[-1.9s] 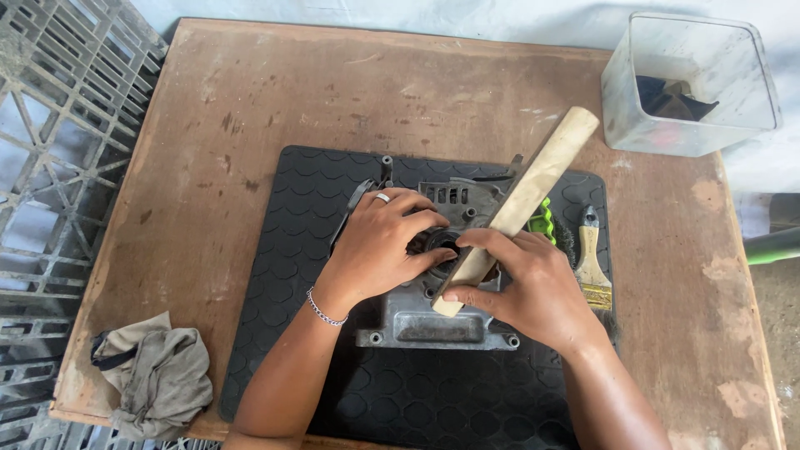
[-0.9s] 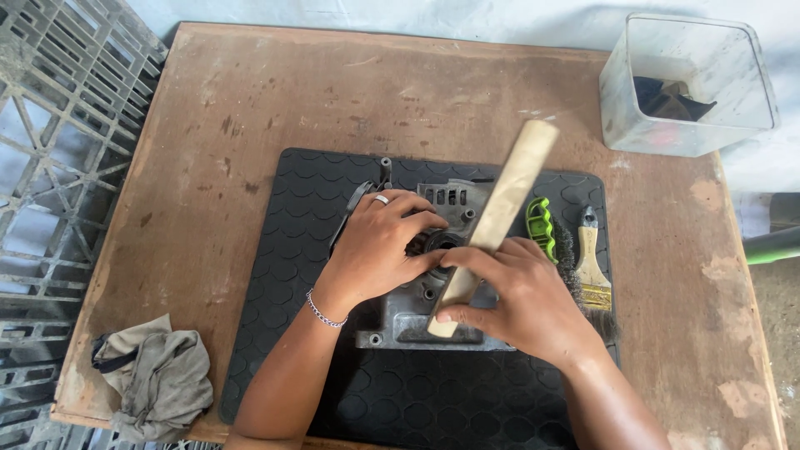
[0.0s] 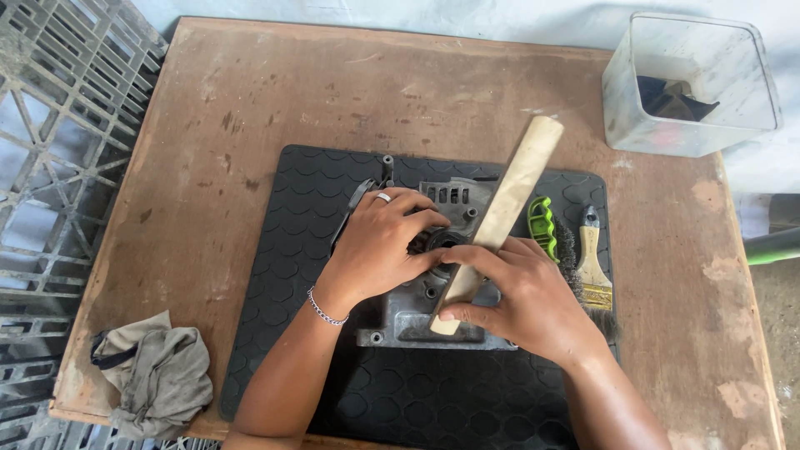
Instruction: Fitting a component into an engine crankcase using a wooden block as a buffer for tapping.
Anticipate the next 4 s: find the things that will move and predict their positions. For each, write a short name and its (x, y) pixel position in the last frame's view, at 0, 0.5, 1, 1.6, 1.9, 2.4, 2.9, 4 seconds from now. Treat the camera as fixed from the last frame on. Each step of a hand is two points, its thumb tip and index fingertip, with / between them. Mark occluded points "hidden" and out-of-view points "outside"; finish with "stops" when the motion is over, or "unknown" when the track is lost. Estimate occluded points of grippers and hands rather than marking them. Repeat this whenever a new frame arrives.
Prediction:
long wooden-handled wire brush: (496, 224) (500, 226) (496, 227) (507, 219) (514, 216) (485, 233) (503, 221) (503, 220)
right hand: (444, 323)/(442, 258) (445, 324)/(447, 260) (447, 324)/(447, 260) (446, 313)/(458, 253) (448, 310)/(462, 254) (445, 331)/(445, 270) (440, 318)/(449, 257) (441, 317)/(454, 254)

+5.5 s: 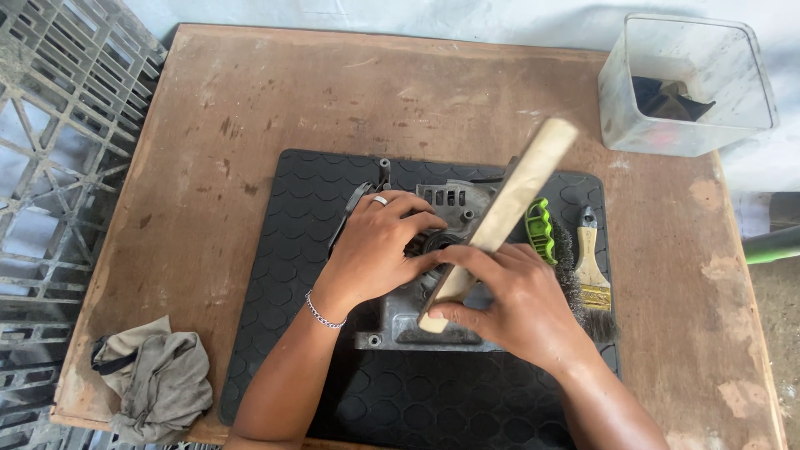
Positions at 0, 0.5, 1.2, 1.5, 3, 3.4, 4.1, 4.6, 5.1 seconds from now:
long wooden-handled wire brush: (499, 224) (481, 234) (491, 227) (496, 223) (474, 236) (477, 237) (483, 233) (497, 222) (493, 229)
right hand: (433, 321)/(446, 258) (441, 334)/(440, 272) (441, 325)/(444, 263) (437, 323)/(438, 260) (445, 338)/(432, 276) (445, 335)/(434, 273) (441, 330)/(436, 266) (441, 319)/(441, 257) (443, 325)/(440, 266)

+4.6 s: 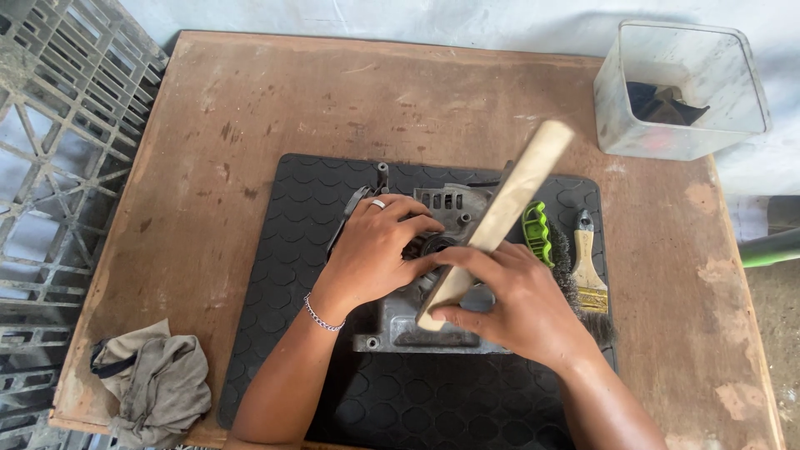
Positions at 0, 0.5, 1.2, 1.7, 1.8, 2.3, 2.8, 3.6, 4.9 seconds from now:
long wooden-handled wire brush: (495, 225) (491, 232) (482, 235) (463, 214) (467, 199) (457, 200) (431, 200) (437, 211) (434, 208)
right hand: (440, 321)/(439, 260) (442, 327)/(439, 269) (443, 332)/(433, 265) (441, 306)/(441, 244) (446, 291)/(443, 231) (444, 292)/(442, 236) (449, 280)/(444, 217) (467, 238)/(450, 230) (471, 238)/(457, 226)

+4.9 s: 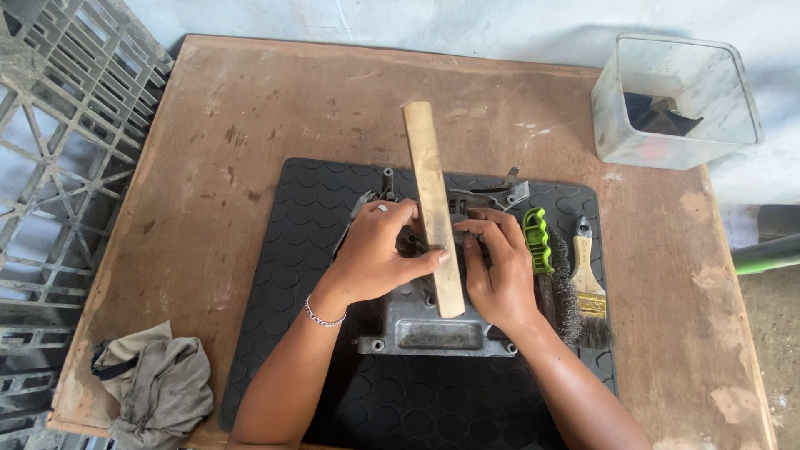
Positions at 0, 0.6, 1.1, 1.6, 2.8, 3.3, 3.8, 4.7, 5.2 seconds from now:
long wooden-handled wire brush: (434, 210) (435, 203) (433, 207) (437, 209) (411, 176) (406, 174) (418, 181) (429, 189) (402, 185)
left hand: (444, 258)/(424, 236) (449, 253)/(429, 230) (450, 256)/(429, 234) (440, 259)/(427, 236) (432, 223)/(416, 207) (430, 217)/(411, 197) (437, 221)/(419, 204) (439, 232)/(425, 211) (426, 222)/(403, 210)

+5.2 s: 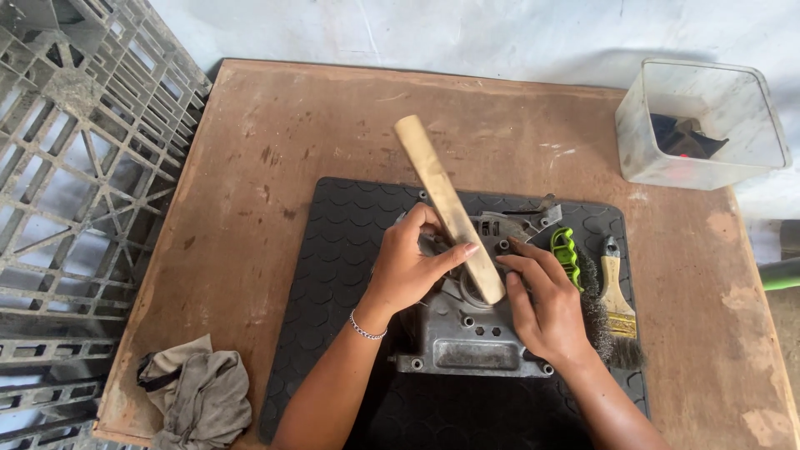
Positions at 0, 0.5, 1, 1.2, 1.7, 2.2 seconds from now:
long wooden-handled wire brush: (450, 210) (434, 242) (398, 252) (410, 264) (400, 255) (402, 255)
left hand: (475, 246)/(450, 234) (474, 279)/(468, 240) (451, 253)/(427, 234) (462, 268)/(440, 245) (454, 253)/(435, 239) (456, 256)/(454, 241)
right hand: (512, 276)/(497, 263) (494, 290)/(498, 263) (501, 285)/(513, 241) (499, 284)/(508, 243) (507, 279)/(509, 244) (509, 279)/(507, 248)

